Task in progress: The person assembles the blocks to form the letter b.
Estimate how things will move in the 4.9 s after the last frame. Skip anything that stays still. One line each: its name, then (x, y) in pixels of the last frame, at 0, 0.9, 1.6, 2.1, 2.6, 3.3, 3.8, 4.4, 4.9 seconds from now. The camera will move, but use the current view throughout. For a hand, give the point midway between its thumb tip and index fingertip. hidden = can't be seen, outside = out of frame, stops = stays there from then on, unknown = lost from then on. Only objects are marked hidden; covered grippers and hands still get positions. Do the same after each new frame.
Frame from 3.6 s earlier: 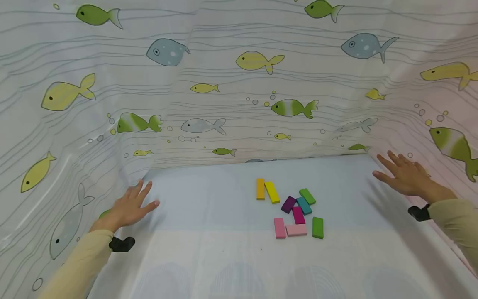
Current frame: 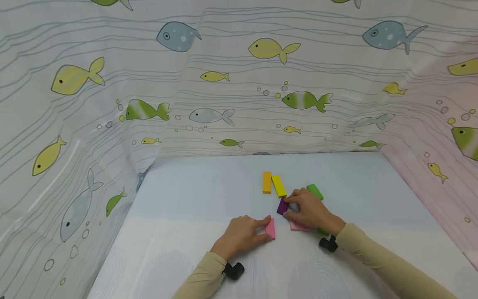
pink block: (270, 228) (253, 225) (240, 220) (237, 215) (237, 218) (239, 222) (240, 224) (241, 228) (241, 229)
purple block: (283, 206) (259, 200) (243, 194) (239, 194) (237, 199) (238, 204) (239, 206) stops
left hand: (268, 229) (250, 226) (237, 220) (234, 216) (234, 218) (234, 222) stops
right hand: (280, 210) (256, 204) (240, 198) (235, 197) (234, 204) (235, 209) (234, 211) (235, 214) (236, 216)

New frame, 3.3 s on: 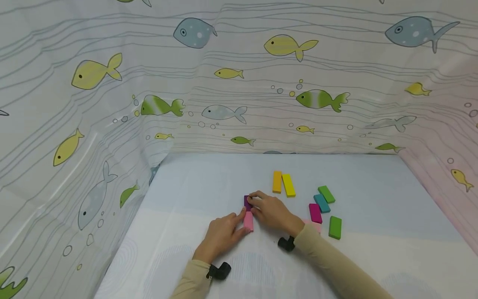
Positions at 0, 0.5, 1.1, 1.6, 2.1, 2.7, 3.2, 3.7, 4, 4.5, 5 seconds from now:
right hand: (244, 207) (244, 209) (244, 213) (245, 215) (245, 215) (247, 215) (247, 215) (256, 198) (277, 185) (278, 187) (273, 190)

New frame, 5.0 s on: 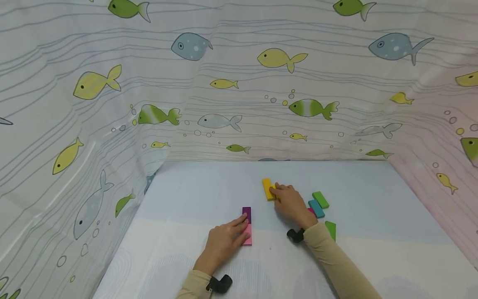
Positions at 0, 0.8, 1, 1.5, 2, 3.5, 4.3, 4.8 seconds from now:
orange block: (268, 189) (263, 188) (261, 186) (256, 183) (252, 181) (246, 193) stops
right hand: (269, 195) (261, 196) (259, 193) (252, 188) (248, 183) (242, 191) (241, 194) (240, 196)

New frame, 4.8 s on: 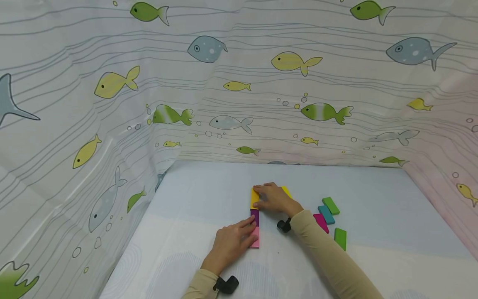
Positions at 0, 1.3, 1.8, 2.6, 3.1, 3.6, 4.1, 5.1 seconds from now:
yellow block: hidden (287, 195) (287, 195) (285, 198) (287, 198) (280, 191) (274, 184) (263, 179)
right hand: (249, 198) (250, 197) (250, 197) (280, 192) (283, 199) (276, 193) (269, 186) (258, 179)

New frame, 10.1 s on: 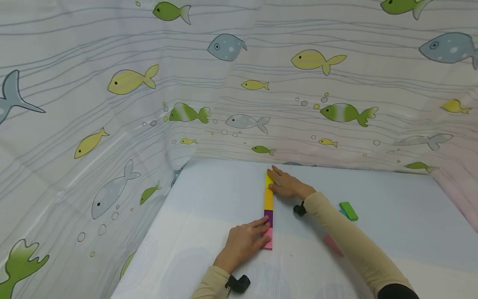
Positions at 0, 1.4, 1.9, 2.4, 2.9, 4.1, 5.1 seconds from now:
magenta block: hidden (339, 228) (337, 227) (339, 226) (329, 216) (313, 209) (295, 204)
right hand: (264, 179) (326, 221) (330, 229) (332, 227) (322, 216) (309, 211) (290, 206)

